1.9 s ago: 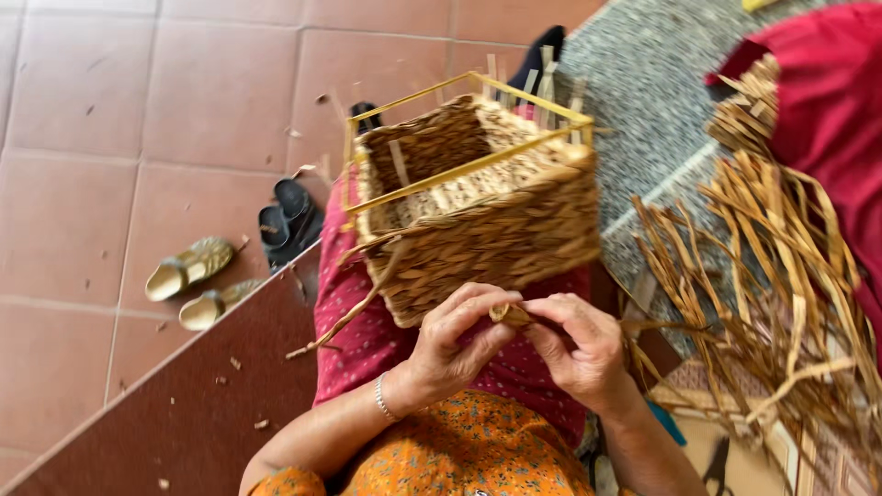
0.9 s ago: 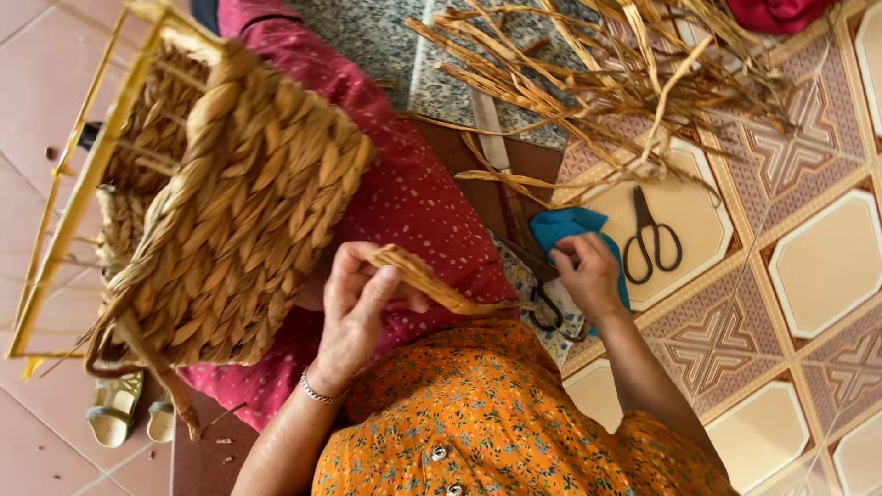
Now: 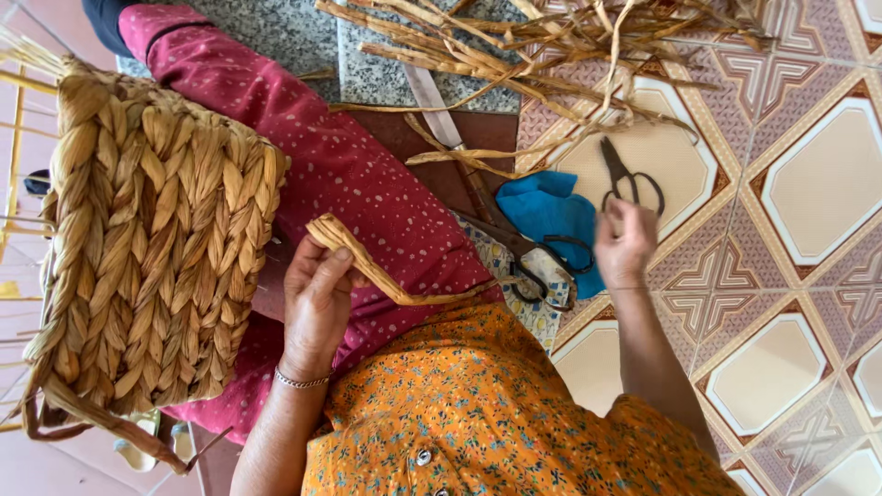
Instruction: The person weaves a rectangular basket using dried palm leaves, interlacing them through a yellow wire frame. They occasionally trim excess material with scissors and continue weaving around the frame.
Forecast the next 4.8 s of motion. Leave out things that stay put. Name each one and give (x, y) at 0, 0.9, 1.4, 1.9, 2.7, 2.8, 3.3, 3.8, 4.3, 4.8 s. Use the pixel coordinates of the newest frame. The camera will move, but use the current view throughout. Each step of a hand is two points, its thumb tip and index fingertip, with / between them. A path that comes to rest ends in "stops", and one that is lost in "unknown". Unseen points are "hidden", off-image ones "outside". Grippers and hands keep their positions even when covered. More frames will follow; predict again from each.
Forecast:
large black scissors: (518, 248) (509, 241) (542, 188) (596, 96) (507, 337) (449, 368) (413, 381) (410, 371) (519, 234) (621, 123)
blue cloth: (551, 220) (551, 220) (572, 218) (610, 110) (617, 122) stops
dried palm leaf strip: (379, 278) (389, 272) (386, 270) (409, 255) (428, 251) (425, 239) (437, 241) (436, 250) (440, 252) outside
left hand: (342, 249)/(342, 236) (354, 242)/(356, 228) (354, 242)/(357, 229) (370, 231)/(373, 213) (387, 215)/(398, 202) (390, 215)/(399, 203) (401, 217)/(410, 209) (408, 222)/(419, 216) (413, 223)/(423, 220) outside
right hand: (603, 214)/(610, 204) (542, 275)/(542, 231) (550, 213)/(566, 179) (600, 115)/(619, 80) (540, 313)/(527, 213) (517, 362)/(506, 246) (465, 357)/(465, 248) (461, 357)/(453, 260) (513, 228)/(528, 192) (620, 128)/(647, 88)

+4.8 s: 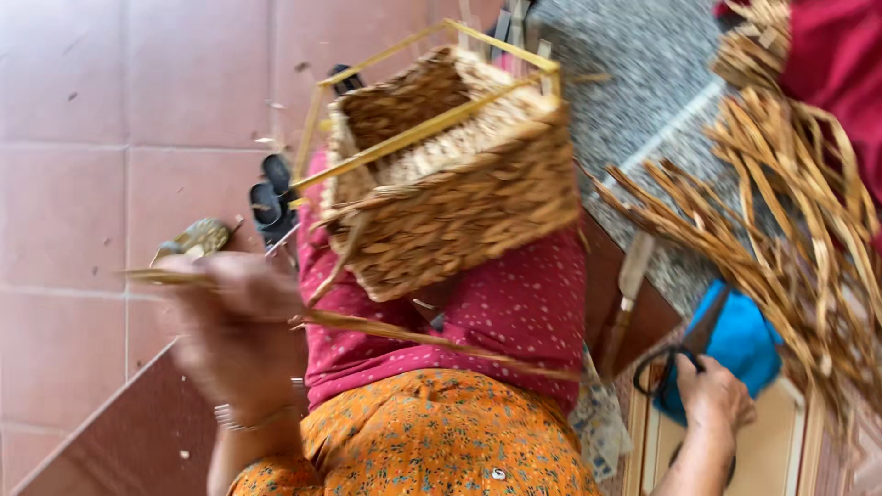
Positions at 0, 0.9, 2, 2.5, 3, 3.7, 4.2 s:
woven basket with yellow wire frame: (444, 172) (407, 164) (398, 166) (416, 165) (394, 170) (408, 167) (415, 168)
large black scissors: (686, 355) (665, 335) stops
dried palm leaf strip: (338, 321) (264, 267) (252, 278) (250, 161) (266, 238) (257, 261) (243, 286)
left hand: (226, 297)/(234, 282) (291, 252)/(263, 230) (268, 299)/(267, 278) (293, 232)/(283, 212) (284, 240)/(276, 213) (239, 259)/(228, 244) (278, 311)/(262, 301)
right hand: (679, 358)/(706, 351) (324, 243)/(313, 237) (301, 249)/(274, 236) (289, 250)/(292, 227) (286, 258)/(285, 238) (305, 249)/(284, 223) (306, 247)/(295, 221)

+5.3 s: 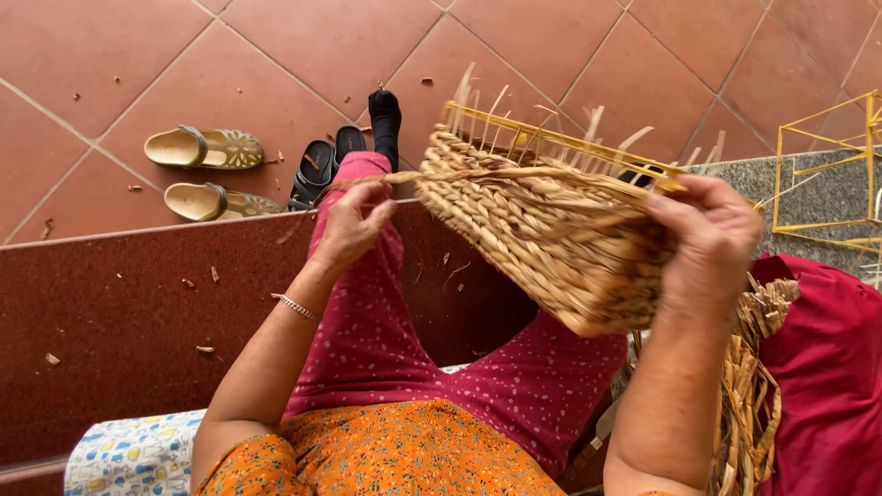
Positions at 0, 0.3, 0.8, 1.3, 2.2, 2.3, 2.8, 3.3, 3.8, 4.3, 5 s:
woven basket with yellow wire frame: (558, 220) (545, 221) (544, 218) (528, 224) (540, 228) (545, 224) (515, 236) (531, 214) (524, 217) (530, 222) (538, 225)
left hand: (394, 205)/(388, 187) (404, 188)/(389, 157) (449, 221)/(428, 163) (549, 229)/(555, 245) (578, 249)/(613, 232) (570, 233)/(599, 222) (544, 279)/(552, 264) (571, 293)/(567, 252) (548, 258)/(566, 252) (567, 255)/(581, 233) (580, 291)/(593, 278)
right hand: (663, 203)/(675, 182) (714, 249)/(719, 240) (640, 267)/(661, 254) (617, 255)/(619, 249) (617, 259)/(618, 252) (617, 267)/(623, 254) (618, 255)/(619, 256) (615, 237)/(627, 234) (611, 265)/(614, 244) (610, 255)/(610, 244) (600, 252)/(605, 247)

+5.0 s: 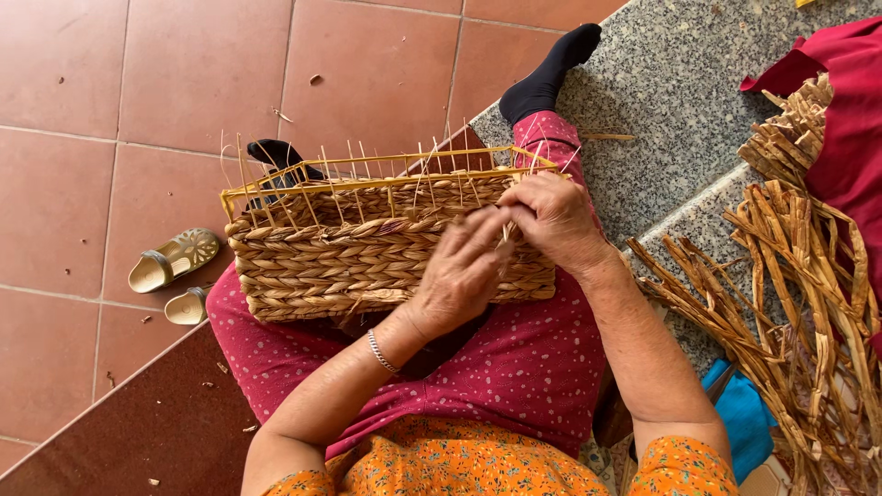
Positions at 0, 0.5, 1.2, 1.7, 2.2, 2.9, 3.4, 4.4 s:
woven basket with yellow wire frame: (390, 237) (392, 237) (402, 234) (411, 231) (396, 228) stops
long dried palm leaf strip: hidden hidden (686, 274) (566, 310) (3, 347) (342, 238) (332, 241) (345, 269)
left hand: (502, 260)/(505, 241) (446, 228)/(446, 219) (442, 218)/(430, 201) (469, 257)/(487, 256) (135, 222)/(129, 218) (503, 211)/(499, 203) (459, 268)/(449, 269) (464, 214)/(481, 212)
right hand: (503, 205)/(504, 199) (511, 191)/(516, 196) (646, 243)/(647, 242) (531, 289)/(528, 280) (508, 195)/(512, 187) (511, 200)/(517, 196) (501, 189)/(485, 183) (503, 192)/(497, 184)

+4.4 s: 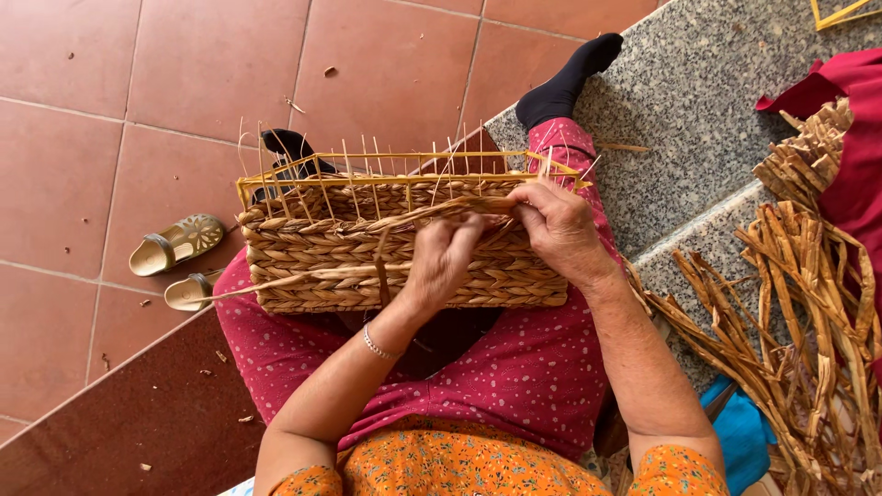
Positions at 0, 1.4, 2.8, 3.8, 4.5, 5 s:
long dried palm leaf strip: (351, 271) (345, 272) (353, 225) (355, 228) (294, 224) (304, 237)
left hand: (476, 221)/(492, 221) (461, 246)/(468, 237) (486, 241)/(479, 246) (260, 246)/(270, 242) (387, 221)/(396, 211) (451, 215)/(451, 203)
right hand: (518, 203)/(513, 194) (506, 213)/(488, 198) (490, 205)/(486, 197) (487, 194)/(497, 175) (484, 223)/(467, 198) (488, 206)/(484, 194)

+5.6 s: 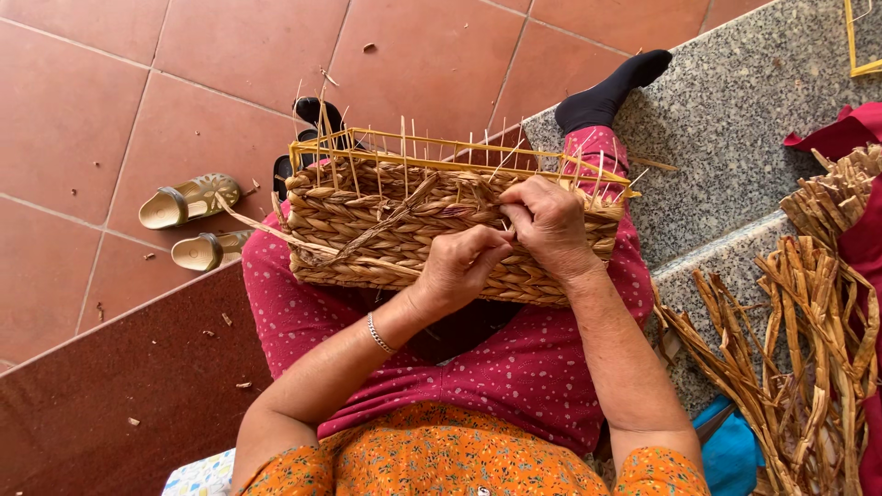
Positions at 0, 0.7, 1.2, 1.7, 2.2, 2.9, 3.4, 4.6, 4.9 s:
woven basket with yellow wire frame: (452, 225) (449, 222) (461, 218) (448, 223) (452, 229) (455, 225) (457, 221) (457, 226) (471, 231)
long dried palm leaf strip: (345, 256) (357, 262) (365, 255) (359, 137) (345, 124) (328, 223) (336, 201) (324, 183) (348, 104)
left hand: (507, 249)/(503, 243) (427, 237)/(437, 231) (419, 265)/(424, 234) (439, 222)/(452, 217) (479, 196)/(474, 203) (417, 223)/(424, 218) (396, 243)/(413, 225) (420, 204)/(430, 182) (456, 204)/(460, 198)
right hand: (504, 205)/(506, 198) (507, 196)/(516, 203) (507, 183)/(501, 180) (491, 207)/(487, 195) (503, 210)/(499, 201) (488, 193)/(491, 201) (482, 199)/(468, 189) (475, 210)/(476, 193) (493, 199)/(505, 183)

